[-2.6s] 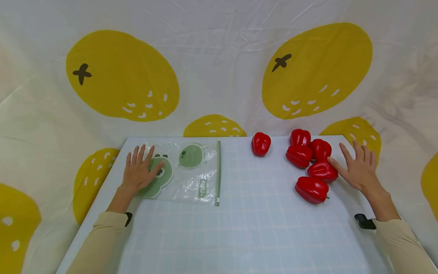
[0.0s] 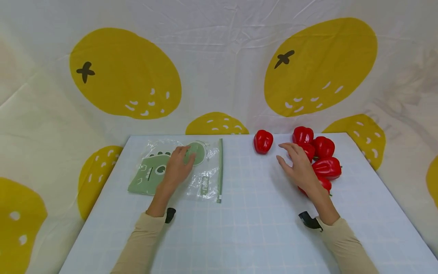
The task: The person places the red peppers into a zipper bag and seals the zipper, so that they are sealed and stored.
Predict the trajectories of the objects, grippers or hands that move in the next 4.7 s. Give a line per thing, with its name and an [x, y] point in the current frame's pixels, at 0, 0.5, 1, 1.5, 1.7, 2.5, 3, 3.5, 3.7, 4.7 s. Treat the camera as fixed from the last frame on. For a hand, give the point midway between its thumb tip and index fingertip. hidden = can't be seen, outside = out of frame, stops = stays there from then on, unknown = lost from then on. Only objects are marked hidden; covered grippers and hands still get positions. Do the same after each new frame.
left hand: [191, 151] [201, 153] [212, 159] [218, 166] [218, 167] [218, 171] [216, 171] stops
right hand: [279, 155] [265, 155] [250, 156] [243, 159] [241, 160] [239, 163] [234, 169] [226, 175] [223, 177] [222, 179]

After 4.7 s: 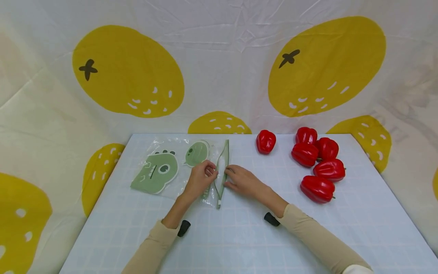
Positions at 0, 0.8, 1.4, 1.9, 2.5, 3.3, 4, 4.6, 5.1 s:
left hand: [215, 172] [207, 171] [200, 174] [205, 173] [208, 171] stops
right hand: [224, 179] [224, 179] [224, 178] [225, 175] [236, 158] [259, 137] [263, 138] [265, 140] [262, 145]

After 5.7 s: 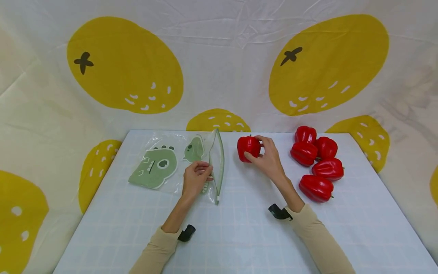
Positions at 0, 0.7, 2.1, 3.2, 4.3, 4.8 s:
red bell pepper: [249, 148] [231, 154] [225, 161] [226, 160] [221, 158] [217, 156]
left hand: [210, 168] [211, 167] [201, 167] [212, 165] [218, 164] [220, 166]
right hand: [250, 147] [233, 152] [221, 159] [223, 158] [223, 154] [222, 155]

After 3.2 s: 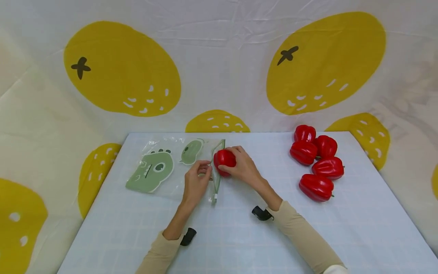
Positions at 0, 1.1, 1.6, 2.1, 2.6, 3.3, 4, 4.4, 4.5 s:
clear zipper bag with green dinosaur print: [177, 167] [181, 168] [182, 167] [184, 166] stops
red bell pepper: [224, 161] [219, 159] [216, 157] [214, 156] [212, 157] [209, 154] [207, 152] stops
left hand: [211, 167] [217, 166] [219, 167] [219, 170] [219, 181] [218, 175] [220, 171] stops

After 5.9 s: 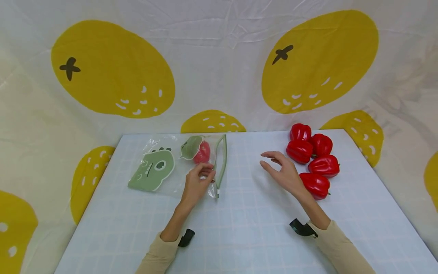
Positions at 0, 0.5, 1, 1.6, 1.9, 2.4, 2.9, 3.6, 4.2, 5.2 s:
red bell pepper: [313, 185] [313, 185] [313, 185] [312, 186] [313, 186] [314, 185] [311, 183] [296, 170] [280, 162] [258, 152]
right hand: [262, 160] [277, 165] [291, 175] [303, 185] [307, 188] [314, 188] [312, 185] [299, 170] [283, 159] [264, 149]

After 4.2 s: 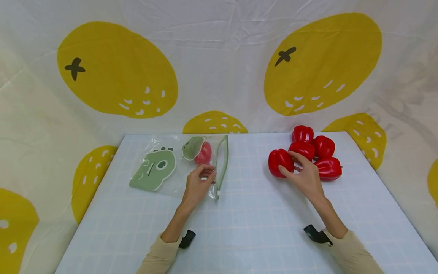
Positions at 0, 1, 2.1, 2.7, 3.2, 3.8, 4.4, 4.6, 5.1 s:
red bell pepper: [281, 163] [260, 153] [233, 154] [224, 155] [220, 156] [216, 157] [211, 155] stops
right hand: [285, 161] [266, 150] [239, 151] [228, 152] [225, 153] [222, 155] [220, 154] [219, 155] [216, 153]

